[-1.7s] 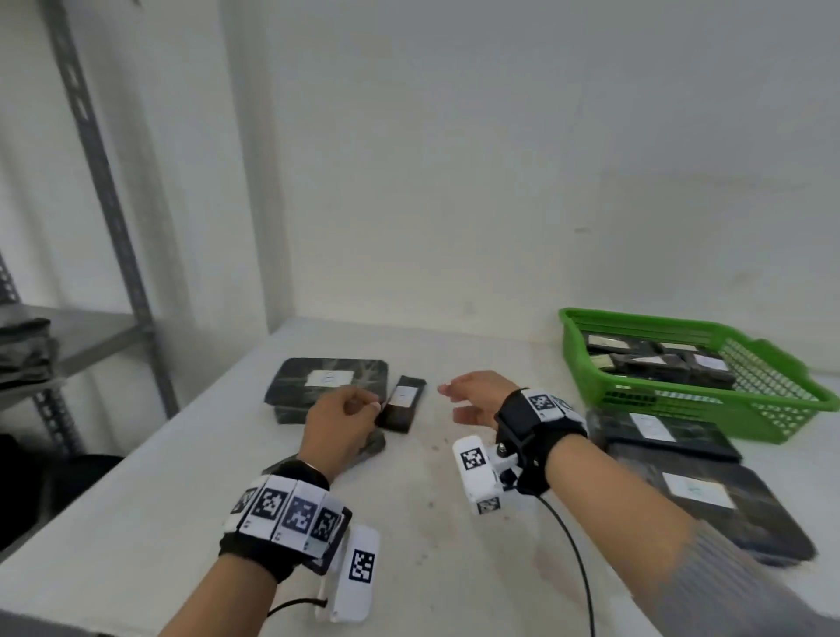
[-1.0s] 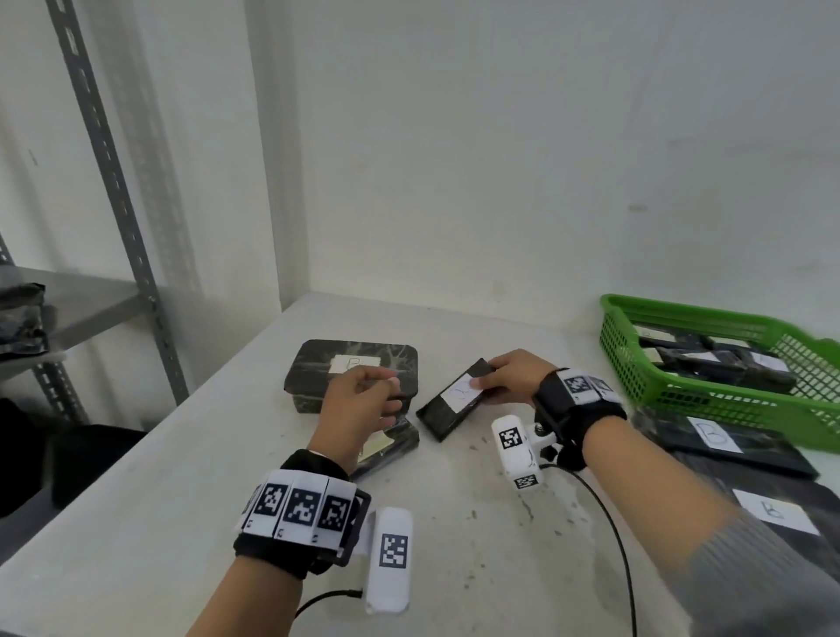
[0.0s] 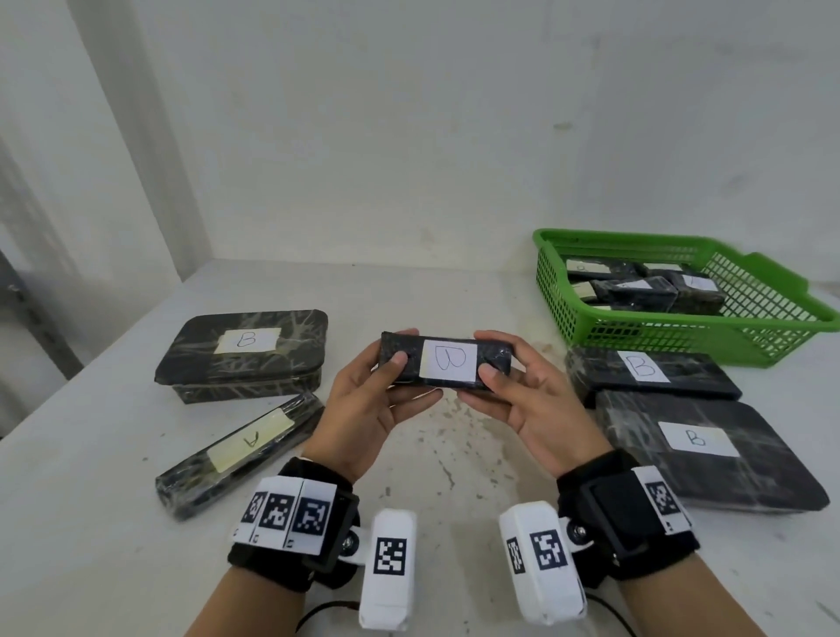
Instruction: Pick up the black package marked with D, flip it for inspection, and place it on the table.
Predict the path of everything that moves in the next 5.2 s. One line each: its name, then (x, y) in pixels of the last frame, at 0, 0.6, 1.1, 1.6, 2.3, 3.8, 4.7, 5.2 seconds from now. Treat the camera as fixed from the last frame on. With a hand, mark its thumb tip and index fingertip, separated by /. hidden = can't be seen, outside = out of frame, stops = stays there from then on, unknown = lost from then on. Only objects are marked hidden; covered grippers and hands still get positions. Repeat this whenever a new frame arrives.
small flat black package with white label: (446, 361) (438, 369) (444, 376) (446, 380) (434, 376) (445, 370) stops
left hand: (400, 356)/(420, 334) (388, 345)/(418, 348) (402, 355)/(423, 358) (417, 370)/(426, 366) (402, 347)/(420, 361) (405, 358)/(424, 350) (420, 373)/(429, 351) (398, 351)/(428, 356)
right hand: (485, 369)/(474, 337) (496, 351)/(465, 351) (504, 340)/(464, 359) (483, 350)/(461, 364) (462, 380)/(452, 361) (501, 340)/(464, 353) (475, 368)/(469, 351) (522, 333)/(474, 352)

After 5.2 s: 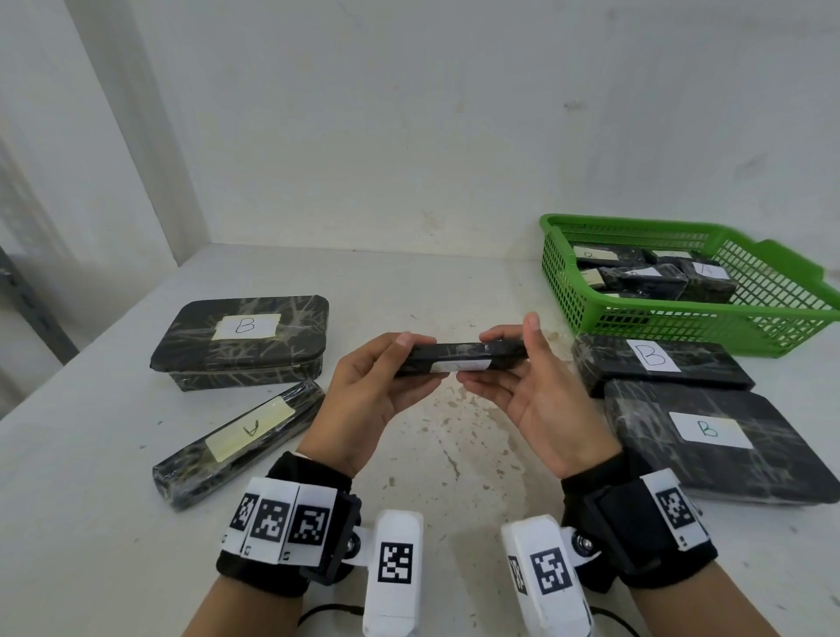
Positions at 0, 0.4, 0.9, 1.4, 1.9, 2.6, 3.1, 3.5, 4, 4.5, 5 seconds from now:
left hand: (403, 338)/(433, 343) (408, 339)/(429, 344) (422, 349)/(425, 354) (433, 356)/(410, 346) (441, 360)/(409, 347) (434, 357)/(426, 356) (407, 351)/(413, 325) (398, 340)/(409, 324) (395, 336)/(421, 336) (409, 343)/(427, 343) (419, 358)/(427, 352)
right hand: (533, 320)/(482, 339) (516, 328)/(480, 342) (500, 337)/(488, 357) (484, 348)/(478, 361) (477, 355)/(476, 360) (479, 353)/(480, 356) (484, 359)/(494, 324) (496, 347)/(490, 318) (508, 335)/(476, 336) (517, 328)/(486, 346) (492, 344)/(477, 351)

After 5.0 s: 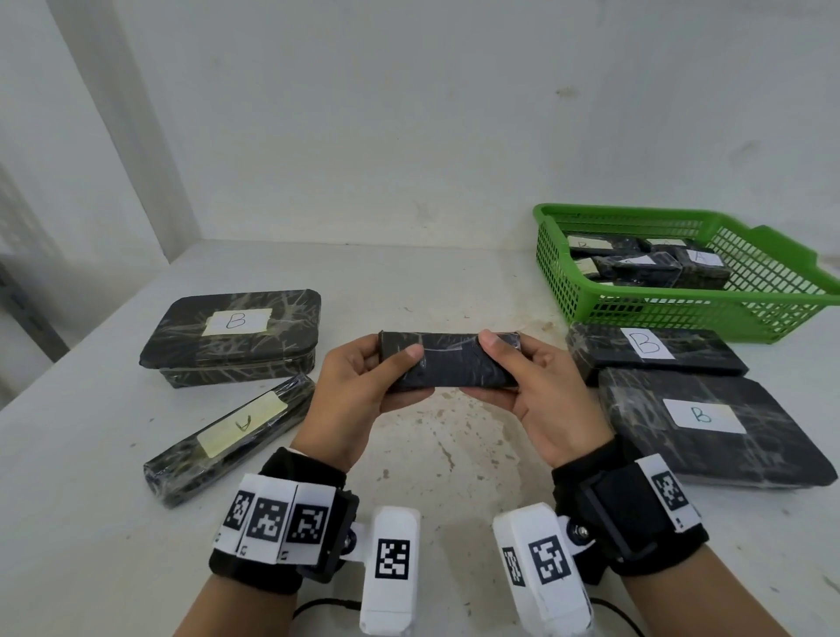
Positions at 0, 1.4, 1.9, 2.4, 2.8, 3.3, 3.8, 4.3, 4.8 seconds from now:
small flat black package with white label: (450, 360) (440, 358) (449, 327) (432, 331) (433, 335) (439, 348) (446, 351) (448, 353) (439, 343)
left hand: (411, 349)/(419, 343) (419, 344)/(411, 344) (393, 318)/(418, 326) (383, 319)/(409, 324) (387, 318)/(410, 327) (419, 334)/(409, 328) (435, 343)/(415, 327) (424, 349)/(419, 325) (407, 345)/(392, 302)
right hand: (484, 334)/(469, 341) (469, 343)/(462, 332) (482, 344)/(483, 317) (504, 320)/(472, 322) (504, 323)/(472, 327) (473, 348)/(466, 343) (458, 346)/(466, 345) (455, 347)/(472, 347) (473, 339)/(476, 332)

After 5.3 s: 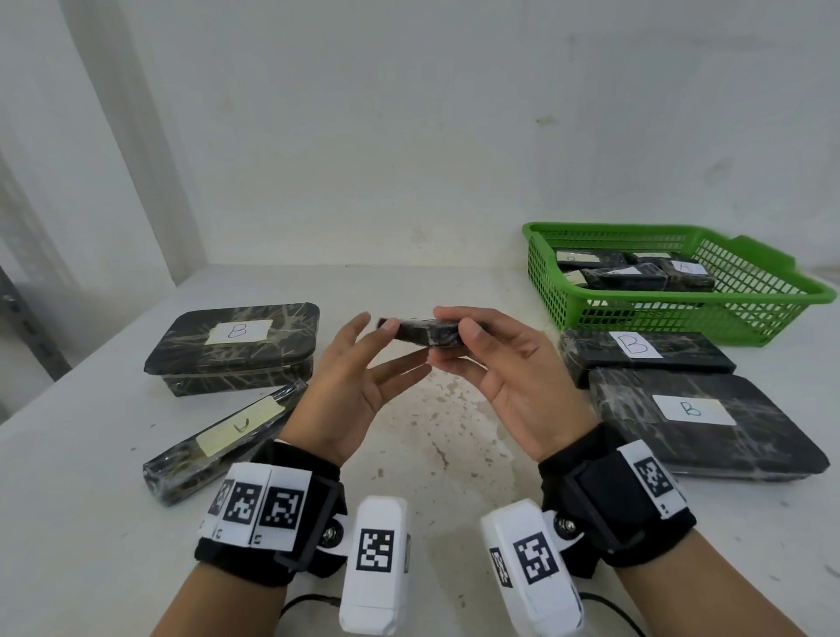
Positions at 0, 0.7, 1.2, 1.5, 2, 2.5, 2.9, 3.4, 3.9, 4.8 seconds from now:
small flat black package with white label: (424, 331) (445, 345) (442, 349) (440, 355) (417, 340) (436, 342) (441, 342) (449, 349) (449, 353) (400, 334)
left hand: (395, 315)/(395, 308) (420, 344)/(438, 331) (429, 345)/(442, 332) (426, 348)/(441, 336) (408, 355)/(379, 308) (420, 340)/(433, 311) (422, 339)/(436, 327) (429, 349)/(449, 336) (429, 353)/(449, 339) (335, 308)/(347, 306)
right hand: (470, 329)/(443, 315) (467, 329)/(430, 333) (460, 332)/(436, 333) (459, 333)/(434, 336) (430, 363)/(454, 310) (450, 347)/(445, 325) (462, 323)/(440, 333) (456, 327)/(448, 340) (452, 328)/(448, 343) (449, 360)/(442, 350)

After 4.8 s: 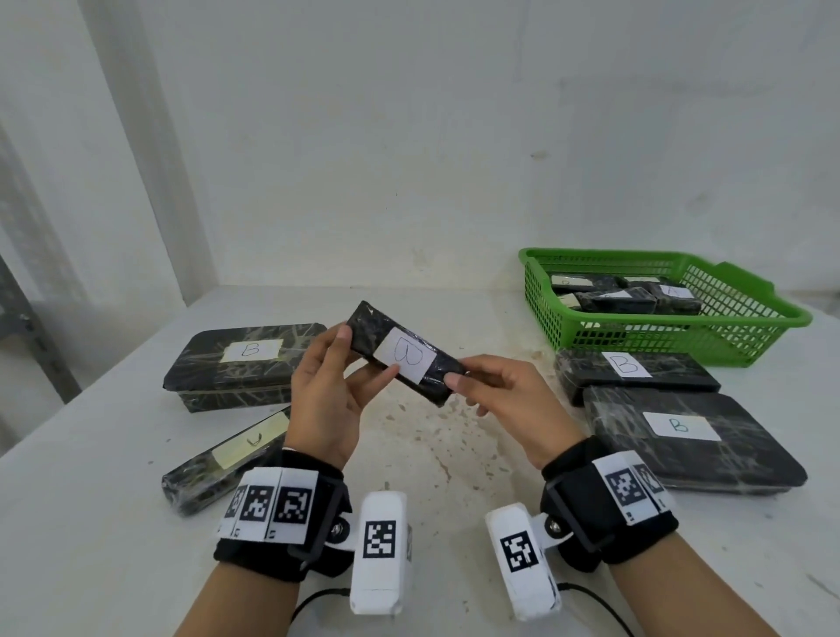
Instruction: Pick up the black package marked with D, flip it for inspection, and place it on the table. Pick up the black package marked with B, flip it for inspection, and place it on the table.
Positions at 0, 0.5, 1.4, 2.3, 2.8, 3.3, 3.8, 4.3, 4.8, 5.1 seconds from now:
small flat black package with white label: (406, 353) (510, 336) (765, 383) (727, 399) (735, 389) stops
large black box package labelled B: (244, 364) (244, 364) (244, 364) (244, 364) (244, 364) (244, 364) (289, 348) (394, 345) (416, 356) (419, 357)
left hand: (345, 329)/(357, 327) (481, 370)/(461, 362) (555, 373)/(566, 375) (538, 389)/(550, 389) (492, 384)/(500, 384) (223, 402)/(229, 398) (159, 385)/(153, 392) (327, 347)/(340, 345) (359, 354)/(370, 344) (384, 363)/(374, 349)
right hand: (451, 378)/(444, 368) (569, 316)/(579, 313) (790, 384)/(779, 373) (747, 387)/(746, 386) (618, 382)/(615, 379) (312, 337)/(339, 369) (307, 345)/(320, 360) (448, 346)/(443, 348) (464, 355)/(454, 336) (460, 362)/(456, 343)

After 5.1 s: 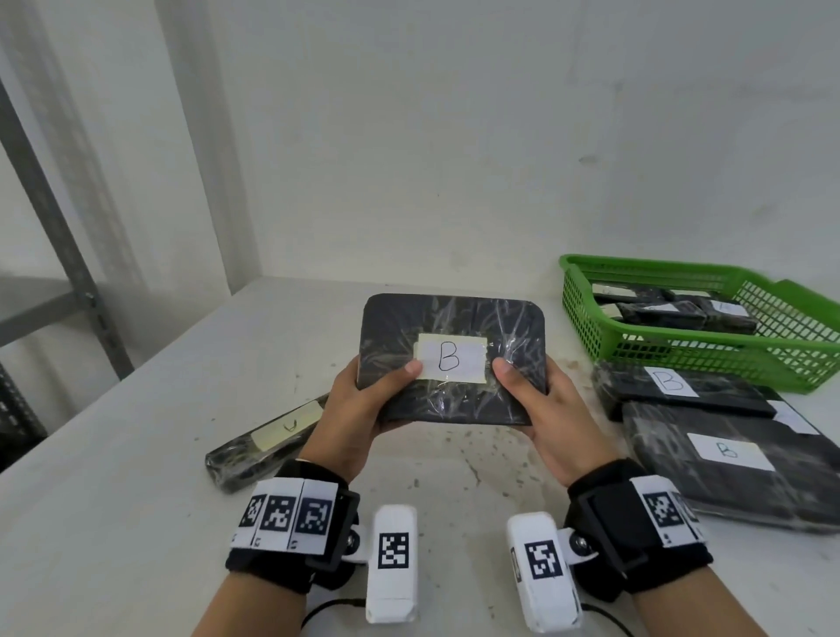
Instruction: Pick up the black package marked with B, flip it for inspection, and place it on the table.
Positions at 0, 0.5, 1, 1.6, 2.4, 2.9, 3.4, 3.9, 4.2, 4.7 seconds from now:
large black box package labelled B: (451, 359) (448, 365) (449, 393) (452, 405) (456, 410) (461, 385) (454, 363) (449, 356) (451, 355) (450, 364)
left hand: (421, 362)/(411, 347) (411, 352)/(409, 349) (396, 337)/(412, 358) (404, 351)/(416, 370) (431, 389)/(426, 382) (417, 385)/(420, 372) (416, 395)/(413, 358) (411, 383)/(406, 350) (402, 371)/(408, 351) (365, 327)/(398, 323)
right hand: (498, 366)/(493, 348) (479, 388)/(492, 351) (498, 368)/(487, 348) (506, 343)/(486, 348) (481, 371)/(489, 364) (493, 377)/(504, 349) (494, 394)/(499, 338) (514, 369)/(501, 328) (521, 366)/(508, 326) (509, 371)/(507, 324)

